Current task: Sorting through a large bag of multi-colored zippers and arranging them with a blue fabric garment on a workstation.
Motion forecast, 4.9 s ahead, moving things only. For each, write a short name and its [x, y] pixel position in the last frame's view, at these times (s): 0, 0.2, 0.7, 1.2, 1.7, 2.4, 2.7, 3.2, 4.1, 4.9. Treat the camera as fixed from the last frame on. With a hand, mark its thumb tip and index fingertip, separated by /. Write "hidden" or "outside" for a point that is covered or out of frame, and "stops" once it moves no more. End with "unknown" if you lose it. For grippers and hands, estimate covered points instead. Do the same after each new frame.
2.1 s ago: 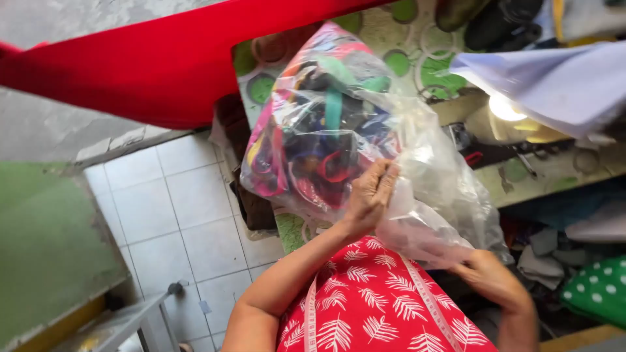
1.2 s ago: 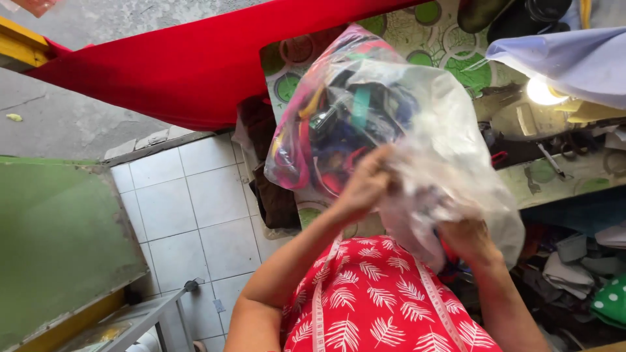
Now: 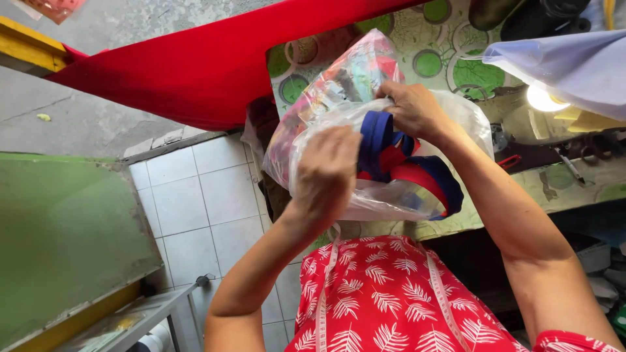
clear plastic bag of zippers: [372, 132] [365, 128] [373, 127] [397, 127] [387, 128] [389, 130] [392, 131] [385, 128] [399, 130] [397, 130]
tied bundle of multicolored zippers: [401, 161] [401, 161] [389, 161] [431, 189] [407, 168] [412, 160] [411, 157] [399, 152] [399, 152] [371, 167]
left hand: [359, 143]/[359, 133] [365, 148]/[360, 115] [331, 106]/[343, 84] [349, 108]/[361, 79] [330, 98]/[338, 97] [363, 110]/[374, 97] [359, 119]/[373, 100] [351, 107]/[367, 88] [338, 112]/[353, 100] [331, 104]/[349, 97]
right hand: [382, 108]/[377, 97] [386, 103]/[384, 96] [370, 196]/[365, 186] [361, 148]/[349, 137] [395, 160]/[383, 164] [386, 195]/[383, 194] [377, 196]/[366, 190] [358, 154]/[369, 121] [399, 153]/[390, 138] [389, 174]/[382, 169]

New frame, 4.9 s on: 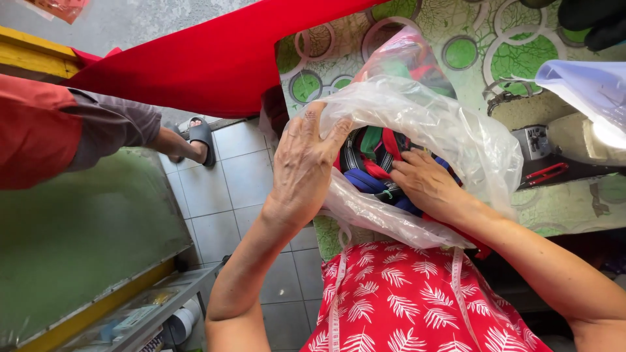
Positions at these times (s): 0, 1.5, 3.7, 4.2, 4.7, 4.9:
clear plastic bag of zippers: [409, 142] [409, 145] [411, 168] [412, 175] [412, 181] [404, 179]
green zipper: hidden hidden hidden hidden [486, 305] [441, 253]
tied bundle of multicolored zippers: [379, 181] [408, 190] [444, 224] [405, 221] [406, 227] [399, 230]
left hand: [326, 128]/[347, 119] [348, 128]/[365, 114] [446, 215]/[461, 197] [383, 228]/[381, 235] [392, 245]/[406, 242] [368, 247]/[391, 243]
right hand: [403, 181]/[396, 175] [362, 166]/[365, 163] unknown

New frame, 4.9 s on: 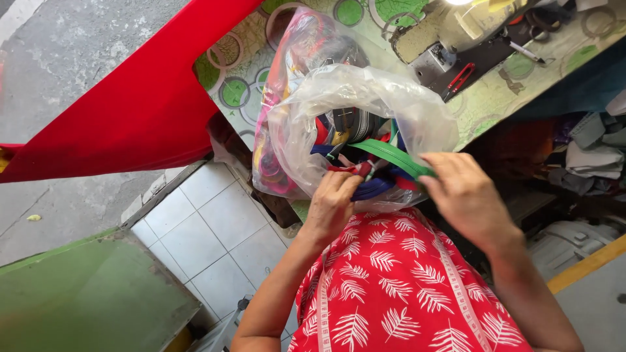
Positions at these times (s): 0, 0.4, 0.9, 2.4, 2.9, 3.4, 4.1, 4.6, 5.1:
clear plastic bag of zippers: [344, 115] [333, 114] [329, 117] [326, 112] stops
green zipper: [401, 159] [378, 142] [381, 151] [401, 123] [388, 160] [416, 124] [415, 116] [401, 134] [434, 117]
tied bundle of multicolored zippers: [370, 174] [350, 171] [348, 170] [309, 141] [314, 136] [327, 122] [326, 116] [321, 129] [326, 121]
long blue zipper: hidden hidden hidden [305, 164] [309, 169] [330, 173] [308, 155] [293, 135] [398, 109]
left hand: [343, 191]/[359, 176] [317, 194]/[323, 181] [344, 207]/[329, 196] [251, 96]/[256, 115] [264, 97]/[276, 94] [267, 104]/[271, 94] [287, 167]/[286, 160] [268, 142]/[273, 132] [320, 180]/[308, 155]
right hand: [421, 181]/[421, 156] [401, 149]/[398, 136] [383, 149]/[380, 141] [398, 128]/[390, 111] [335, 134]/[329, 124] [380, 90]/[382, 80] [387, 87]/[388, 77] [374, 127]/[371, 105] [434, 83]/[436, 84]

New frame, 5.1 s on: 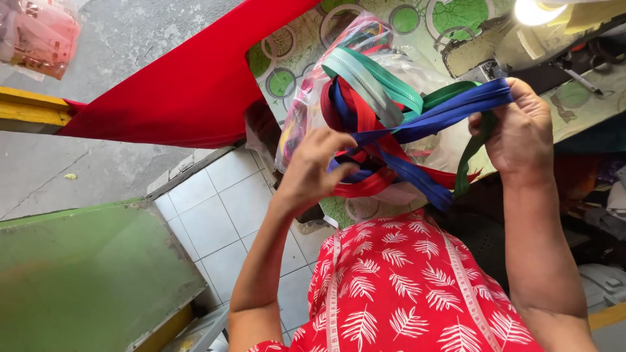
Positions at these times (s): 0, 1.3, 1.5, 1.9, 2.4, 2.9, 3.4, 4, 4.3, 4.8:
green zipper: [479, 122] [508, 129] [508, 131] [506, 116] [492, 115] [527, 110] [520, 101] [510, 102] [488, 107] [472, 132]
tied bundle of multicolored zippers: [372, 112] [383, 114] [383, 114] [383, 114] [383, 114] [383, 114] [383, 114] [383, 114] [383, 114] [404, 129]
long blue zipper: [445, 110] [216, 215] [213, 205] [253, 190] [348, 116] [270, 170] [254, 182] [234, 174] [228, 177] [265, 168]
left hand: [357, 168]/[350, 142] outside/[4, 288] outside [123, 176]/[149, 170] [397, 165]/[397, 140] [194, 148]/[216, 179] [189, 176]/[199, 205] [143, 183]/[163, 208] [141, 187]/[159, 211] [262, 164]/[256, 168]
right hand: [485, 89]/[488, 90] [528, 101]/[528, 102] [523, 108]/[531, 101] [552, 92]/[532, 105] [548, 124]/[541, 127] [552, 118]/[553, 105] [544, 106]/[546, 93] [532, 110]/[534, 100] [491, 123]/[491, 115] [473, 140]/[467, 130]

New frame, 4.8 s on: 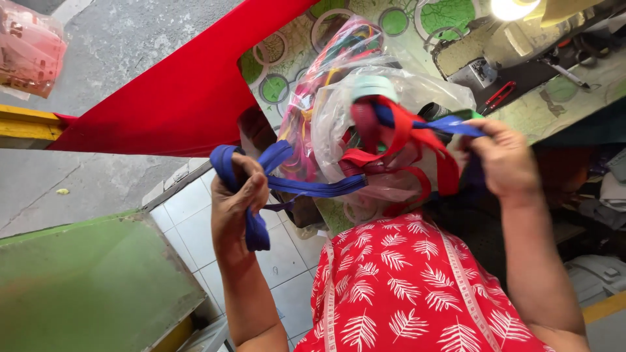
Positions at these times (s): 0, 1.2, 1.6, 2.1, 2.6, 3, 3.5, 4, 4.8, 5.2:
green zipper: [468, 132] [500, 195] [487, 178] [497, 152] [435, 178] [451, 189] [443, 192] [432, 191] [439, 192] [454, 193]
tied bundle of multicolored zippers: [401, 132] [413, 160] [400, 147] [405, 145] [411, 141] [400, 144] [398, 144] [400, 147] [396, 135] [414, 136]
long blue zipper: [264, 176] [313, 177] [311, 165] [311, 165] [320, 167] [317, 166] [313, 156] [312, 158] [308, 142] [320, 138]
left hand: [261, 172]/[255, 177] [406, 158]/[393, 137] [385, 141]/[353, 148] [409, 160]/[398, 148] [427, 138]/[412, 152] [406, 136]/[398, 143] [421, 131]/[417, 124] [414, 137]/[411, 136] [396, 102]/[395, 93] [421, 105]/[393, 138]
right hand: [469, 140]/[462, 130] [489, 251]/[484, 214] [483, 186]/[474, 169] [514, 160]/[508, 145] [450, 204]/[439, 193] [463, 205]/[452, 184] [453, 204]/[440, 202] [444, 216]/[432, 219] [457, 232]/[452, 226] [476, 234]/[466, 242]

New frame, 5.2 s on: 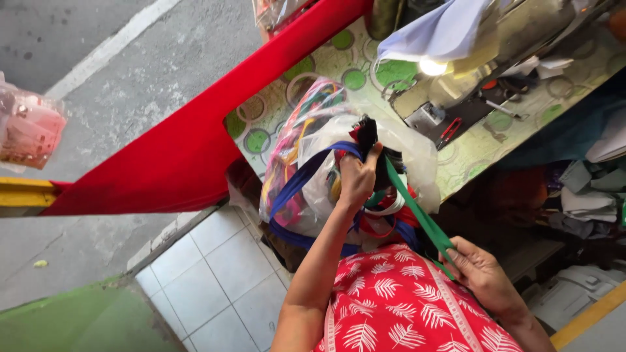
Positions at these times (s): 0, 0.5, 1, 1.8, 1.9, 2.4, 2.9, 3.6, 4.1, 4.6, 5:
clear plastic bag of zippers: [340, 158] [340, 158] [340, 158] [340, 158] [340, 158] [340, 158] [339, 153] [336, 153] [334, 156] [353, 159] [352, 153]
green zipper: [423, 217] [405, 186] [389, 180] [581, 131] [590, 133] [424, 149] [374, 161] [381, 156] [441, 162] [455, 149] [463, 157]
tied bundle of multicolored zippers: [379, 171] [373, 166] [366, 161] [385, 168] [377, 180] [374, 190] [365, 189] [365, 189] [374, 183] [388, 187] [385, 179]
long blue zipper: [298, 181] [302, 179] [288, 166] [332, 160] [312, 155] [309, 165] [339, 179] [330, 175] [395, 155] [389, 162] hidden
left hand: [380, 145]/[361, 174] [373, 137]/[364, 121] [362, 118]/[356, 119] [411, 137]/[390, 131] [389, 161]/[376, 150] [383, 168]/[382, 168] [332, 210]/[314, 179] [337, 218]/[313, 198] [381, 174]/[382, 173] [370, 161]/[371, 162] [387, 148]/[383, 130]
right hand: [448, 253]/[441, 261] [416, 202]/[409, 198] [400, 198]/[397, 205] [583, 154]/[571, 158] [592, 152]/[580, 151] [403, 161]/[416, 149] [384, 174]/[380, 160] [385, 174]/[386, 162] [435, 167]/[435, 153] [472, 148]/[468, 141] [483, 160]/[476, 139]

